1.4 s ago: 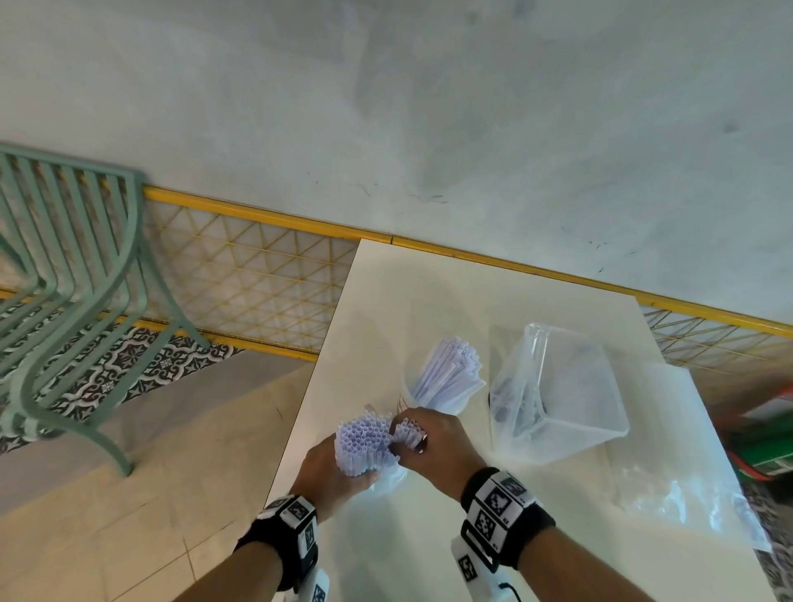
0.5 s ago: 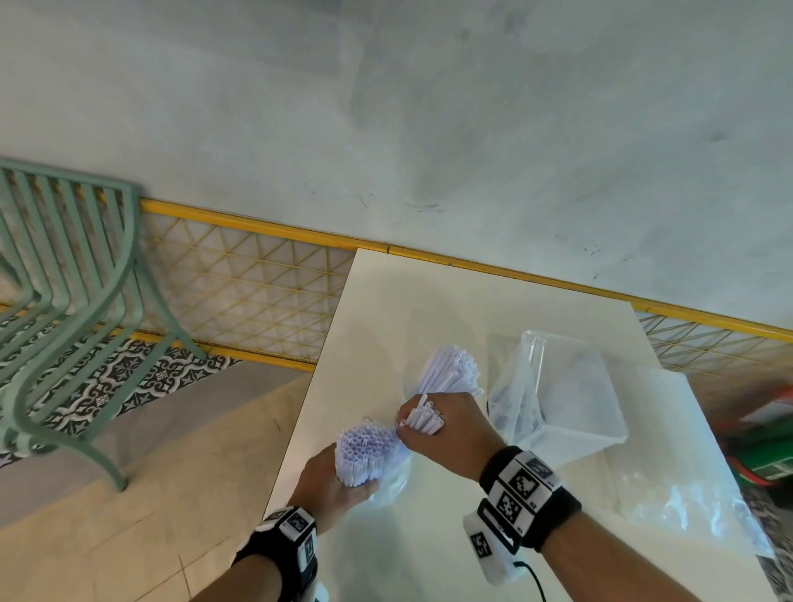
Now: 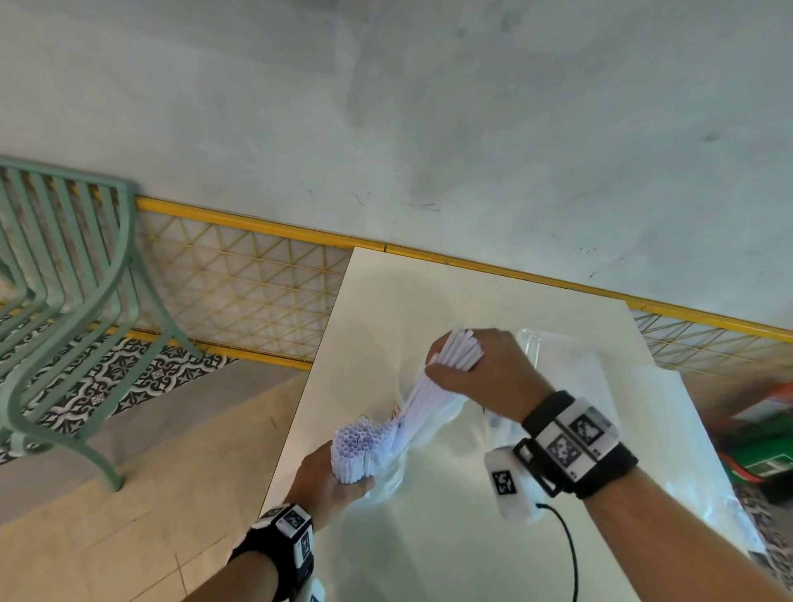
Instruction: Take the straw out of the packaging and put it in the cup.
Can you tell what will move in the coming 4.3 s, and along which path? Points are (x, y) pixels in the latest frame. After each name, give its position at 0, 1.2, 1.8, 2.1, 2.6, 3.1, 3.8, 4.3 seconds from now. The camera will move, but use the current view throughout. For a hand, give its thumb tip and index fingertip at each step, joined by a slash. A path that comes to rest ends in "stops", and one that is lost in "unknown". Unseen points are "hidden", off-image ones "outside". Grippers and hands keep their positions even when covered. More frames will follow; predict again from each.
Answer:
handful of white wrapped straws: hidden hidden hidden hidden (404, 442) (401, 447) (406, 432) (407, 417)
right hand: (432, 370)/(430, 363) (395, 386)/(425, 319) (436, 344)/(435, 322) (440, 357)/(422, 343) (392, 457)/(389, 438) (387, 456)/(381, 437) (389, 442)/(387, 429) (395, 426)/(383, 411)

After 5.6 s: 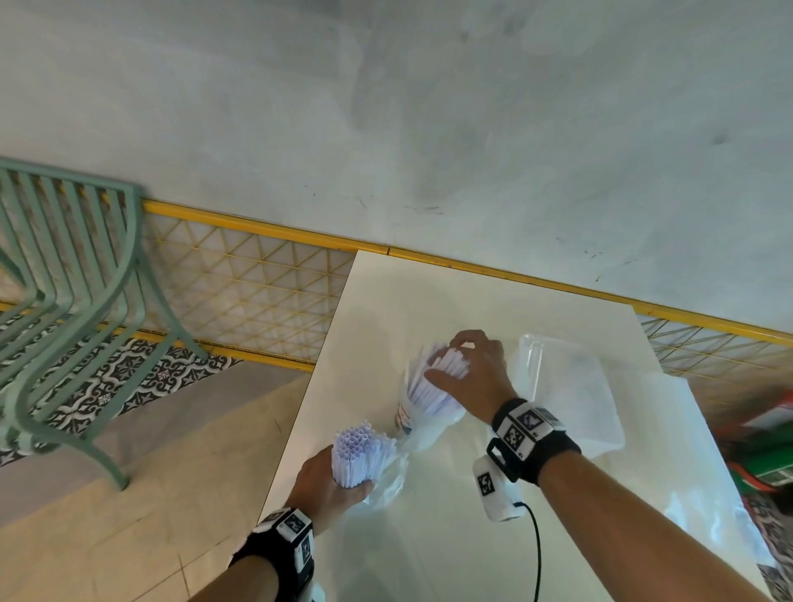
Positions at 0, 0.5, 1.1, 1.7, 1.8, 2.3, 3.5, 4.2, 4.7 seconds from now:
handful of white wrapped straws: hidden hidden hidden hidden hidden (393, 450) (429, 397) (436, 378) hidden
right hand: (426, 376)/(439, 356) (404, 409)/(439, 334) (424, 355)/(426, 348) (407, 416)/(396, 383) (393, 459)/(381, 416) (376, 464)/(377, 443) (426, 378)/(427, 375) (440, 340)/(475, 291) (398, 380)/(406, 325)

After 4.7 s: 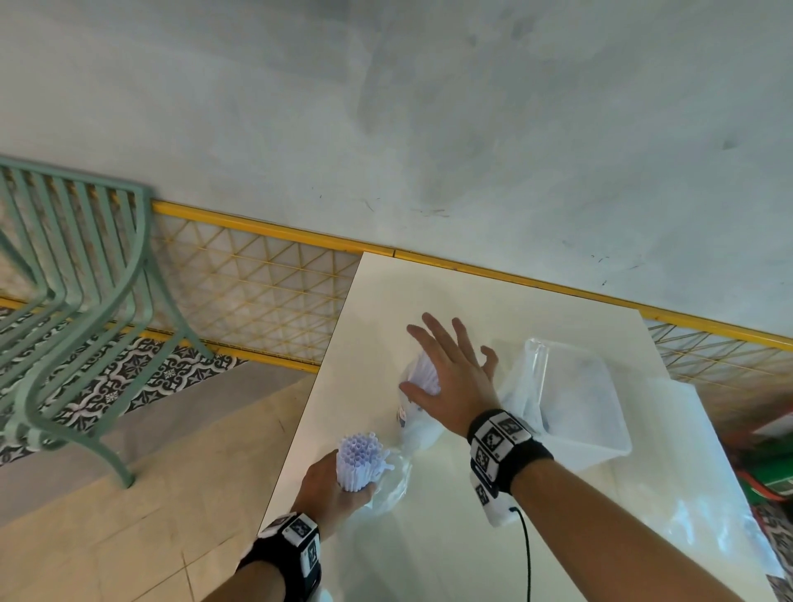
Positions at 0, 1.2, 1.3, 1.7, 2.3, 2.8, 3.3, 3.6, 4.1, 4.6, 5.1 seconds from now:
handful of white wrapped straws: hidden hidden hidden hidden (397, 455) (399, 453) (420, 416) (466, 347) hidden hidden hidden
right hand: (403, 383)/(412, 328) (377, 475)/(371, 412) (372, 489)/(369, 420) (377, 457)/(365, 431) (386, 463)/(383, 451) (389, 465)/(391, 462) (417, 413)/(423, 410) (475, 329)/(476, 328) (433, 348)/(461, 298) (413, 402)/(390, 371) (376, 459)/(374, 445)

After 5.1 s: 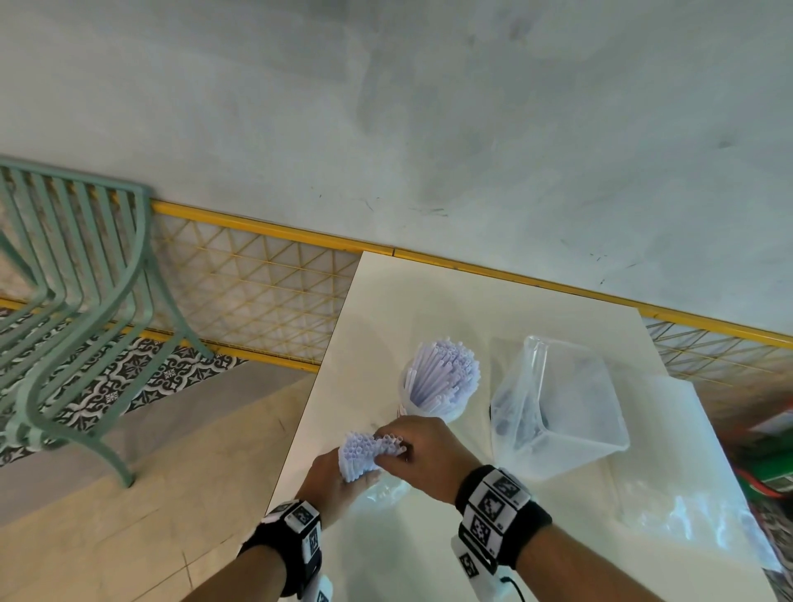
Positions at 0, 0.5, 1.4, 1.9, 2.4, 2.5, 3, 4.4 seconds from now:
handful of white wrapped straws: (389, 446) (394, 444) (439, 400) (461, 355) hidden hidden hidden hidden
right hand: (377, 455)/(375, 441) (381, 454)/(388, 451) (441, 385)/(456, 388) (460, 345)/(462, 337) (431, 380)/(457, 319) (426, 380)/(445, 321) (402, 394)/(404, 354) (367, 463)/(370, 450)

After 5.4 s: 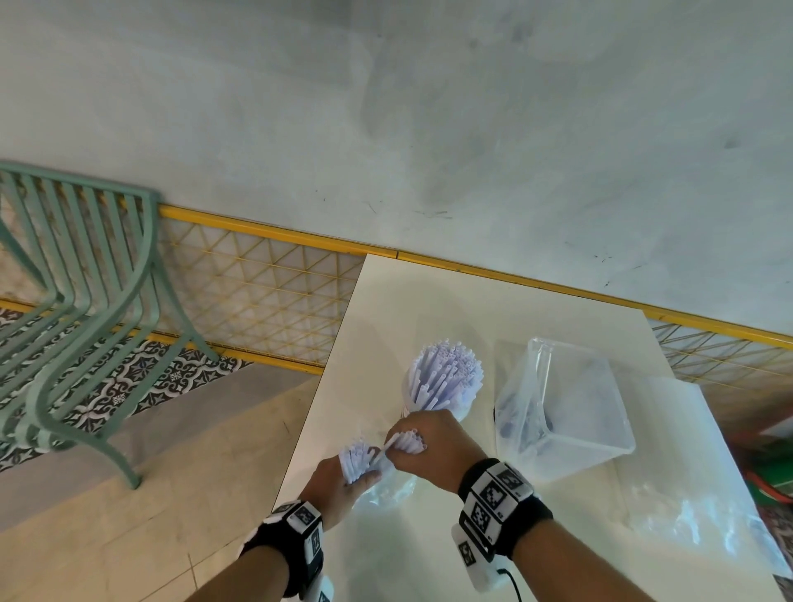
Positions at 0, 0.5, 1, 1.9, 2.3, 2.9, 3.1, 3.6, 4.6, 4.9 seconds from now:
bundle of white wrapped straws: (357, 462) (361, 457) (359, 459) (358, 458) (359, 458) (370, 464) (371, 460) (424, 409) (430, 448) (459, 367)
clear plastic straw packaging: (389, 489) (390, 489) (392, 483) (395, 475) (394, 475) (384, 503) (381, 503) (400, 496) (402, 518) (429, 511)
handful of white wrapped straws: (404, 443) (394, 449) (426, 412) hidden hidden hidden hidden hidden hidden hidden
left hand: (386, 469)/(375, 473) (382, 465)/(366, 474) (381, 469)/(382, 461) (379, 471)/(376, 466) (379, 470)/(372, 468) (382, 476)/(375, 482) (376, 469)/(385, 467) (392, 506)/(384, 467) (387, 516)/(396, 485) (414, 451)/(397, 389)
right hand: (393, 453)/(391, 452) (381, 462)/(377, 444) (421, 401)/(446, 406) (422, 375)/(441, 312) (411, 385)/(409, 346) (350, 496)/(354, 462) (351, 476)/(349, 459) (418, 394)/(437, 400) (417, 454)/(436, 445) (450, 363)/(451, 354)

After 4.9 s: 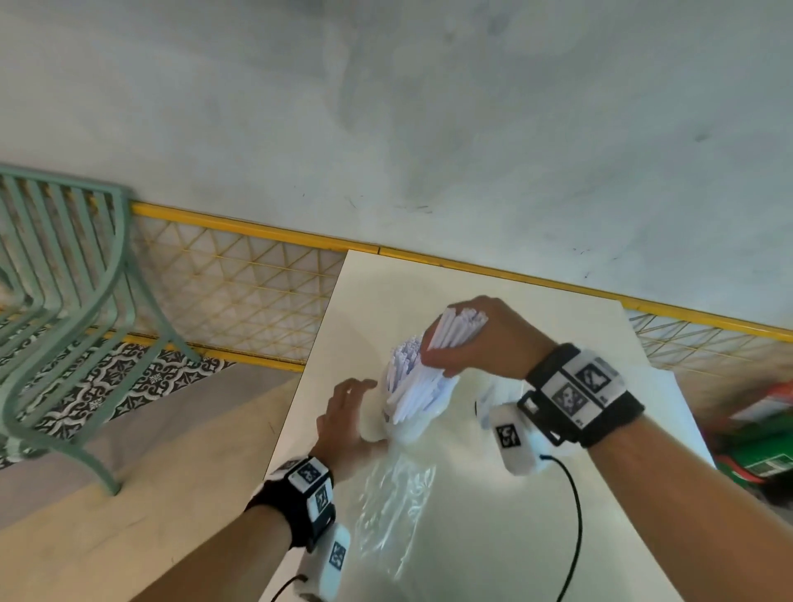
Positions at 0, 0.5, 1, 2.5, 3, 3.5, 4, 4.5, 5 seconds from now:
left hand: (393, 446)/(377, 384) (441, 412)/(413, 360) (441, 411)/(407, 365) (441, 414)/(402, 361) (441, 415)/(401, 358) (445, 421)/(405, 362) (445, 419)/(410, 365) stops
right hand: (425, 357)/(426, 347) (406, 373)/(425, 364) (398, 379)/(412, 308) (416, 364)/(396, 347) (421, 335)/(404, 318) (392, 377)/(389, 345) (386, 365)/(391, 360) (394, 362)/(398, 360) (390, 370)/(396, 357)

